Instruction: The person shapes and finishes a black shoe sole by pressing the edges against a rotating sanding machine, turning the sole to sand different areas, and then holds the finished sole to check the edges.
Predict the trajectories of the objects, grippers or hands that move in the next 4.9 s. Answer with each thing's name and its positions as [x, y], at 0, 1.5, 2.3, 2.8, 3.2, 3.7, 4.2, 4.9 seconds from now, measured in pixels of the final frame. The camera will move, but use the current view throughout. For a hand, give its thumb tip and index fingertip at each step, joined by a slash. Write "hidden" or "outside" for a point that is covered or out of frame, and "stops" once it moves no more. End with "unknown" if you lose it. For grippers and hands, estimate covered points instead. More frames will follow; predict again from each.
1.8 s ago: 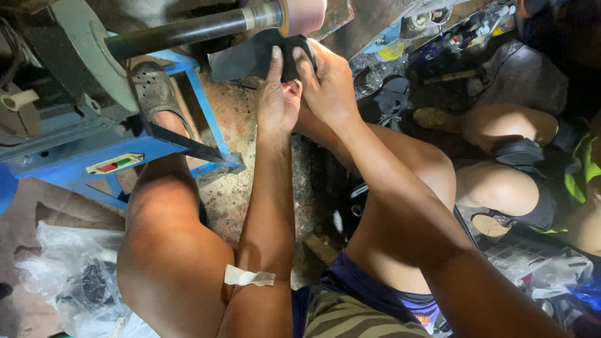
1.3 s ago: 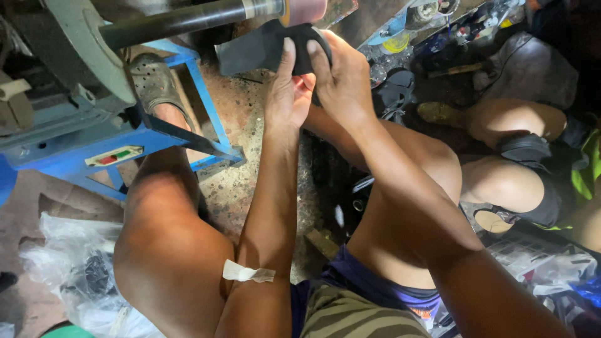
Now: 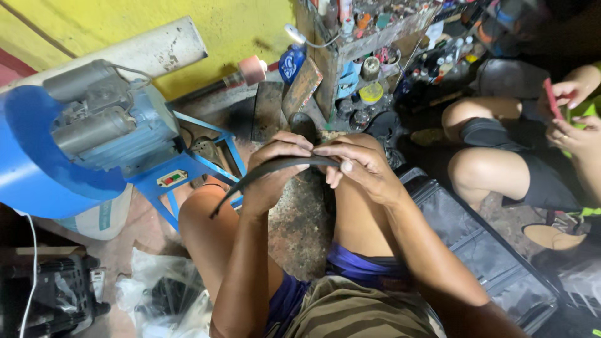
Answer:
black shoe sole: [274, 165] [305, 112] [269, 99] [265, 87] [267, 84] [275, 76] [268, 73] [268, 73]
left hand: [309, 164]/[306, 153] [277, 133]/[288, 130] [274, 103]/[277, 102] [271, 89]/[273, 87] [273, 88]/[276, 87] [264, 85]/[273, 85] [269, 88]/[273, 87] [270, 84]/[272, 82]
right hand: [345, 162]/[321, 152] [334, 119]/[325, 95] [295, 79]/[292, 87] [293, 71]/[291, 75] [295, 67]/[291, 71] [288, 68]/[288, 74] [289, 66]/[284, 62] [291, 67]/[290, 65]

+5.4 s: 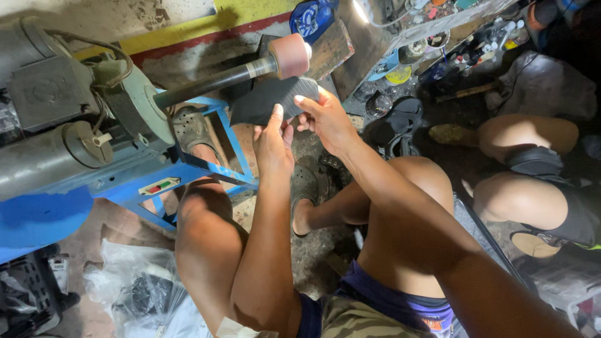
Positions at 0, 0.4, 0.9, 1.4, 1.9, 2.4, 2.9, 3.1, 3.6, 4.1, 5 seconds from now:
black shoe sole: [272, 99] [268, 97] [275, 97] [275, 97] [280, 96] [286, 102] [280, 94] [281, 94] [293, 102] [283, 94] [288, 97]
left hand: [276, 108]/[272, 107] [270, 105]/[273, 102] [277, 105]/[276, 106] [271, 103]/[274, 102] [277, 104]/[276, 105] [274, 102]/[276, 111] [273, 94]/[270, 91] [277, 97]/[270, 91] [278, 98]/[274, 98] [278, 95]/[268, 87] [278, 92]/[271, 85]
right hand: [298, 100]/[297, 98] [289, 94]/[289, 93] [301, 99]/[299, 96] [292, 96]/[291, 95] [299, 98]/[297, 93] [304, 110]/[298, 98] [299, 100]/[298, 90] [302, 103]/[298, 87] [304, 116]/[297, 99] [303, 108]/[298, 87] [299, 108]/[290, 92]

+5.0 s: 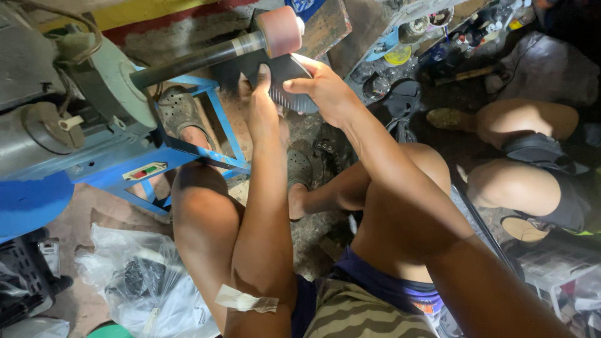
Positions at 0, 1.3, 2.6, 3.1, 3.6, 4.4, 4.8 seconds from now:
black shoe sole: [274, 74] [281, 79] [289, 83] [287, 79] [287, 80] [305, 81] [307, 83]
left hand: [263, 69]/[255, 60] [261, 71]/[259, 66] [272, 71]/[267, 77] [262, 66]/[258, 71] [266, 71]/[263, 68] [281, 77]/[275, 81] [276, 77]/[268, 78]
right hand: [287, 86]/[277, 69] [297, 95]/[286, 66] [318, 104]/[302, 79] [304, 85]/[301, 79] [309, 89]/[308, 82] [328, 96]/[328, 82] [341, 87]/[350, 79]

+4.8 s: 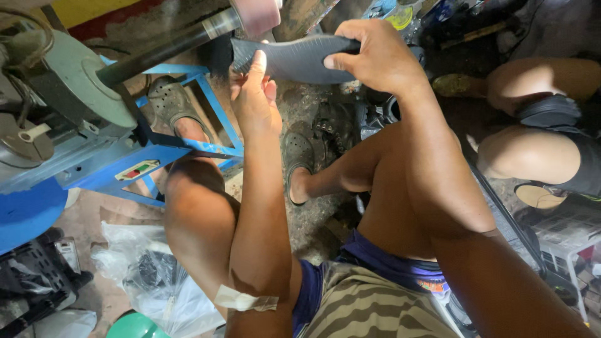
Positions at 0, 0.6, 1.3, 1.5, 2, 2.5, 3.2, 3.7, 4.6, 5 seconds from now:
black shoe sole: [293, 60] [267, 53] [271, 54] [281, 54] [285, 71] [278, 63] [296, 57] [293, 53] [305, 63] [301, 56]
left hand: [258, 56]/[250, 58] [238, 48]/[229, 46] [239, 45]/[240, 44] [250, 44]/[254, 48] [259, 49]/[259, 51] [249, 36]/[254, 33] [259, 50]/[255, 52] [248, 39]/[247, 37] [262, 53]/[268, 54] [254, 44]/[260, 48]
right hand: [331, 63]/[341, 53] [291, 53]/[298, 47] [304, 60]/[305, 44] [317, 60]/[319, 48] [307, 95]/[299, 77] [287, 82]/[280, 69] [329, 62]/[338, 50] [315, 60]/[315, 42] [335, 71]/[340, 59] [326, 65]/[328, 53]

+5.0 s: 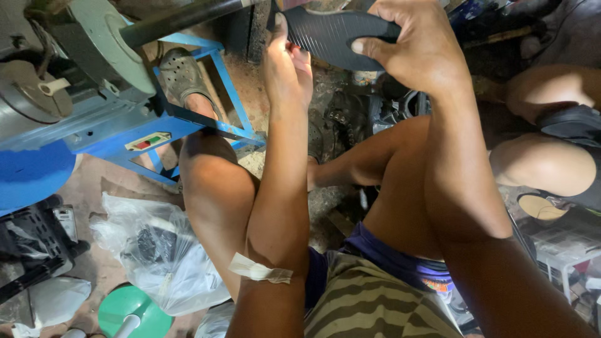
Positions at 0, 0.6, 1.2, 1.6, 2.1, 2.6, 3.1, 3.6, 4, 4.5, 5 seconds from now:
black shoe sole: [329, 38] [337, 49] [336, 51] [334, 47] [341, 57] [331, 46] [334, 60] [346, 45] [318, 58] [332, 73] [292, 56]
left hand: [278, 20]/[284, 26] [287, 30]/[292, 38] [283, 26]/[291, 25] [279, 23]/[287, 27] [289, 31]/[294, 31] [280, 15]/[291, 12] [288, 33]/[290, 26] [294, 26]/[298, 21] [247, 58]/[245, 51] [324, 61]/[325, 57] [276, 42]/[272, 39]
right hand: [358, 48]/[363, 35] [370, 61]/[377, 45] [364, 63]/[375, 51] [365, 61]/[379, 45] [376, 70]/[375, 51] [358, 61]/[365, 43] [362, 63]/[363, 43] [379, 45]/[387, 31] [374, 54]/[374, 45] [332, 51]/[333, 47] [295, 25]/[291, 23]

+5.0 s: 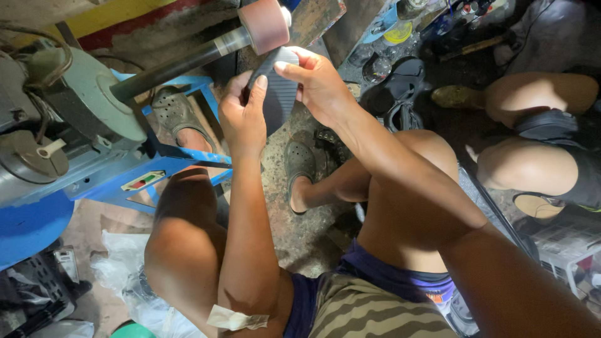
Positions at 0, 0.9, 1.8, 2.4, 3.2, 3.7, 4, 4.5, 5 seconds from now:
black shoe sole: [277, 90] [283, 90] [287, 90] [290, 91] [286, 89] [281, 86] [280, 87] [288, 86] [291, 83]
left hand: [262, 79]/[259, 77] [267, 83]/[267, 80] [272, 87]/[279, 86] [277, 86]/[278, 84] [271, 80]/[273, 78] [274, 84]/[265, 75] [272, 84]/[267, 77] [268, 79]/[269, 73] [258, 77]/[259, 69]
right hand: [278, 64]/[274, 62] [277, 63]/[274, 59] [270, 67]/[267, 62] [283, 65]/[278, 60] [283, 63]/[280, 58] [278, 75]/[273, 65] [282, 79]/[275, 68] [279, 71]/[276, 49] [297, 83]/[298, 78]

